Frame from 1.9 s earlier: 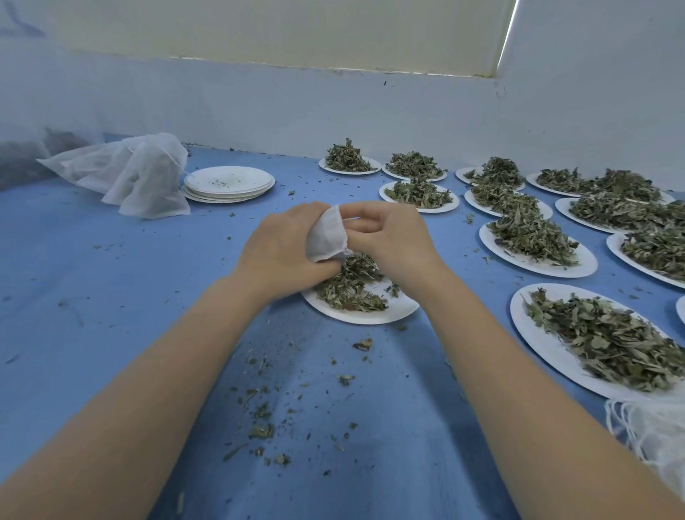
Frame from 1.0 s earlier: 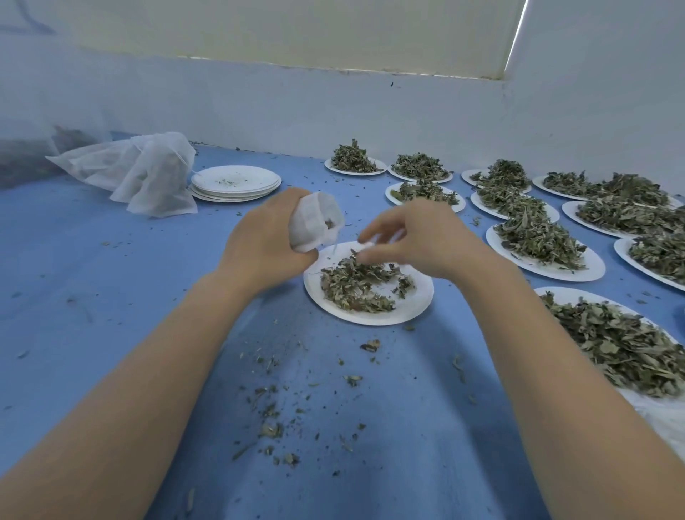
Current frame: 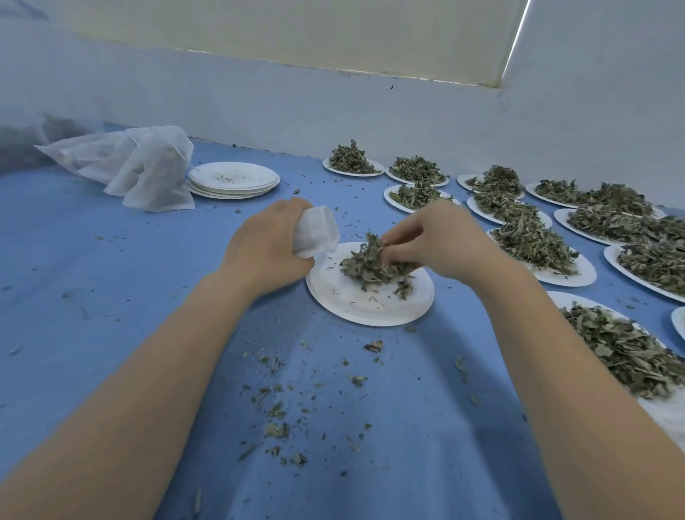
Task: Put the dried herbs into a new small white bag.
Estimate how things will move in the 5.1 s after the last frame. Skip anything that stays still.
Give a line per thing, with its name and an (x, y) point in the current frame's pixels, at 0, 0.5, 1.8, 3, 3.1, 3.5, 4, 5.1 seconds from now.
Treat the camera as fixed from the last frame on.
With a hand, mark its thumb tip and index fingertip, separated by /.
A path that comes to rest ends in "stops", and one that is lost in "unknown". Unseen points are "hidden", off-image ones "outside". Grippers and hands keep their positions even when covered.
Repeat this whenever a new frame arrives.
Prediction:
small white drawstring bag: (315, 232) (343, 245) (346, 239) (324, 230) (324, 229) (337, 237) (339, 233) (338, 242)
portion of dried herbs: (371, 264) (372, 271) (374, 277) (376, 261) (379, 245) (361, 249) (365, 282) (365, 282)
left hand: (308, 255)/(311, 215) (345, 264)/(345, 220) (362, 256)/(348, 216) (332, 245)/(317, 215) (332, 246)/(319, 214) (341, 256)/(338, 216) (359, 248)/(343, 218) (359, 270)/(349, 214)
right hand: (377, 255)/(376, 249) (359, 240)/(346, 242) (351, 235)/(344, 224) (365, 249)/(362, 246) (374, 235)/(369, 226) (354, 237)/(338, 230) (343, 223)/(344, 218) (338, 251)/(330, 260)

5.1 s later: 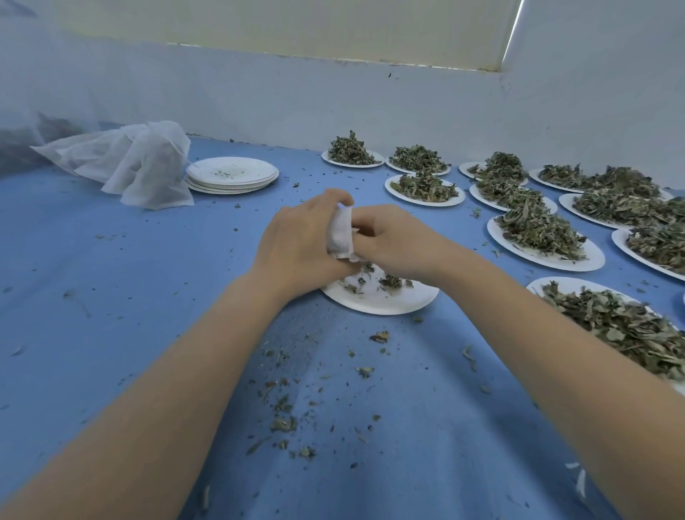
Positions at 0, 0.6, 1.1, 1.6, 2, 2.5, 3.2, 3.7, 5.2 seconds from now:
small white drawstring bag: (340, 233) (316, 210) (320, 215) (314, 218) (317, 227) (313, 225) (315, 223) (312, 225) (272, 208)
white paper plate: (380, 283) (380, 283) (380, 283) (380, 283) (380, 283) (380, 283) (380, 283) (380, 283) (364, 273)
portion of dried herbs: (380, 280) (380, 280) (356, 263) (344, 273) (367, 241) (386, 289) (386, 289) hidden hidden
left hand: (362, 260)/(350, 204) (295, 233)/(295, 189) (308, 234)/(301, 195) (297, 242)/(294, 203) (307, 245)/(301, 210) (314, 246)/(305, 208) (314, 245)/(305, 203) (309, 245)/(300, 209) (286, 230)/(260, 210)
right hand: (341, 242)/(333, 250) (358, 227)/(365, 241) (330, 269)/(332, 261) (342, 271)/(345, 272) (369, 234)/(358, 233) (328, 212)/(312, 201) (357, 215)/(337, 211) (358, 285)/(362, 284) (346, 313)/(401, 224)

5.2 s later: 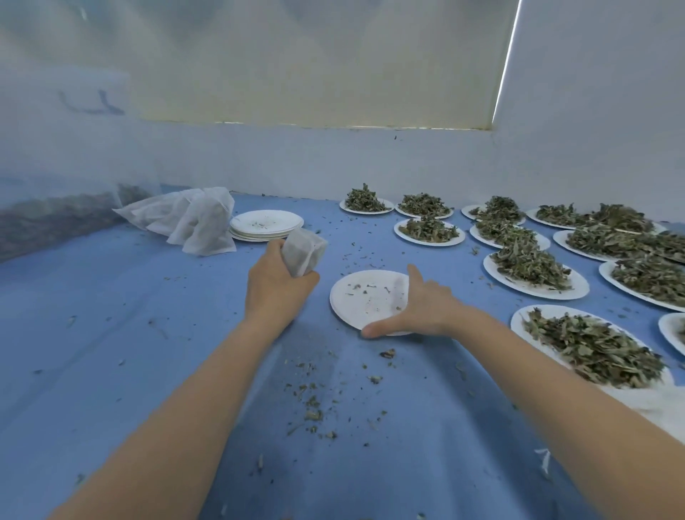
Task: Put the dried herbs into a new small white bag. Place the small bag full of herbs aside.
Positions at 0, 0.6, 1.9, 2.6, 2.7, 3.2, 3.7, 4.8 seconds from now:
small white drawstring bag: (302, 253) (224, 216) (218, 222) stops
white paper plate: (372, 301) (278, 216) (268, 220) stops
white paper plate: (429, 234) (429, 234) (429, 234) (432, 227) (432, 227) (426, 221) (401, 298) (464, 310)
portion of dried herbs: (428, 228) (428, 228) (428, 228) (432, 227) (431, 228) (423, 223) (391, 293) (397, 307)
left hand: (312, 270)/(292, 255) (231, 213)/(225, 212) (335, 218)/(318, 200) (417, 219)/(391, 218) (416, 220)/(393, 219) (398, 226)/(379, 218) (363, 299)/(339, 277) outside/(667, 395)
right hand: (360, 334)/(405, 263) (272, 242)/(307, 199) (340, 223)/(371, 191) (420, 251)/(453, 220) (419, 252)/(453, 225) (409, 253)/(448, 215) (374, 341)/(418, 280) outside

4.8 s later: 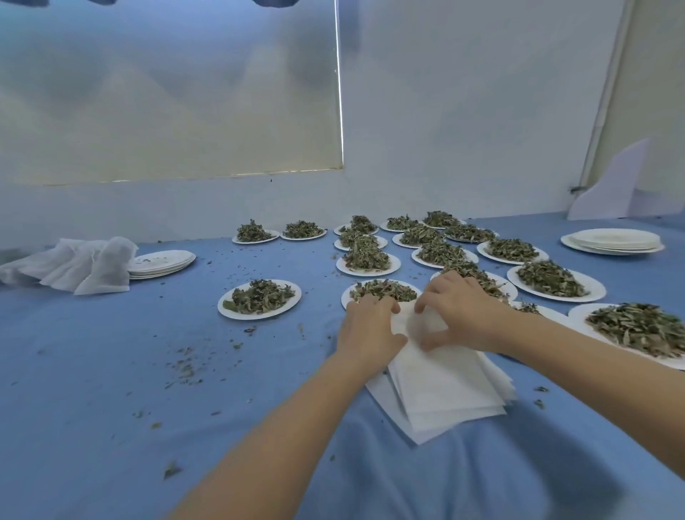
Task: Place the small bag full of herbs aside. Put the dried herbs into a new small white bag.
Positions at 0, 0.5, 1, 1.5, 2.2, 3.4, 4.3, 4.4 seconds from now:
small white drawstring bag: (439, 365) (394, 337) (295, 271) (286, 251) (246, 250) (217, 285) (230, 284) (232, 282)
portion of dried herbs: (259, 297) (259, 297) (259, 297) (259, 297) (259, 297) (259, 297) (253, 285) (250, 286)
left hand: (401, 331)/(395, 305) (382, 275)/(380, 273) (297, 206)/(304, 222) (288, 190)/(297, 207) (247, 199)/(255, 186) (220, 286)/(214, 260) (233, 287)/(223, 260) (236, 284)/(222, 258)
right hand: (413, 343)/(409, 305) (392, 298)/(396, 280) (293, 217)/(316, 231) (279, 211)/(301, 218) (245, 218)/(238, 236) (247, 277)/(260, 272) (245, 255)/(242, 254) (236, 257)/(233, 255)

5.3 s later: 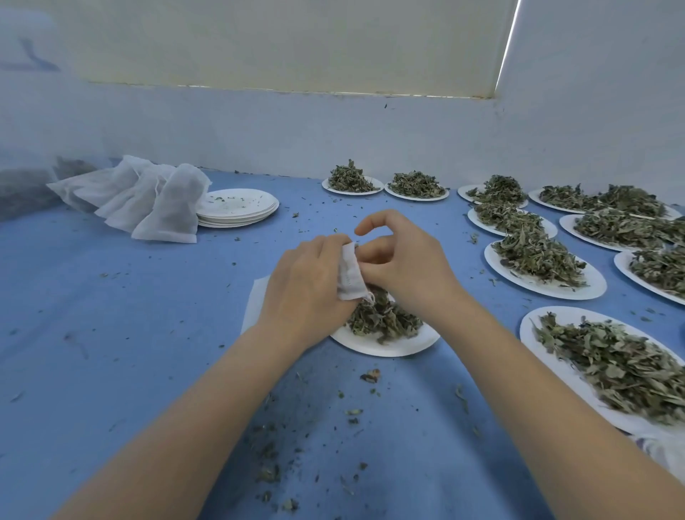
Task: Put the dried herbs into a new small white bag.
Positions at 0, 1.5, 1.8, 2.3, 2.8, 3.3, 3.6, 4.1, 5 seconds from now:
small white drawstring bag: (350, 273) (329, 272) (335, 273) (343, 271) (345, 269) (352, 272) (347, 272) (329, 265) (344, 274)
portion of dried herbs: (381, 316) (384, 291) (382, 294) (387, 317) (387, 317) (387, 317) (387, 317) (387, 317) (372, 288)
left hand: (352, 287)/(342, 247) (329, 282)/(324, 250) (345, 289)/(335, 245) (358, 278)/(344, 241) (344, 277)/(347, 233) (368, 283)/(367, 239) (366, 287)/(355, 228) (329, 285)/(324, 242) (341, 295)/(338, 250)
right hand: (346, 265)/(354, 234) (387, 253)/(376, 254) (381, 258)/(363, 263) (346, 265)/(329, 253) (351, 254)/(338, 241) (349, 275)/(348, 275) (339, 265)/(324, 270) (371, 303)/(386, 281) (365, 275)/(351, 261)

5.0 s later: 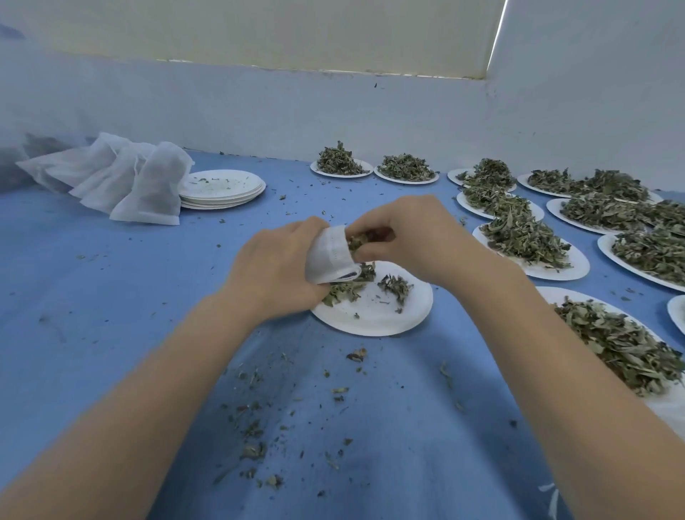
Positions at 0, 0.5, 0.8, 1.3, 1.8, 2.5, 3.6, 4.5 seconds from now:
small white drawstring bag: (331, 255) (331, 248) (332, 247) (326, 248) (329, 230) (286, 233) (310, 262) (327, 259)
portion of dried herbs: (359, 268) (356, 283) (356, 283) (356, 283) (356, 283) (356, 283) (360, 261) (371, 298)
left hand: (328, 276)/(325, 231) (337, 269)/(328, 225) (336, 267)/(328, 225) (343, 263)/(336, 224) (343, 261)/(328, 192) (281, 253)/(277, 214) (308, 278)/(303, 238) (344, 276)/(330, 235)
right hand: (352, 255)/(337, 241) (343, 243)/(321, 239) (344, 234)/(325, 237) (327, 246)/(309, 243) (345, 228)/(321, 204) (335, 236)/(326, 232) (352, 260)/(362, 238) (336, 255)/(322, 256)

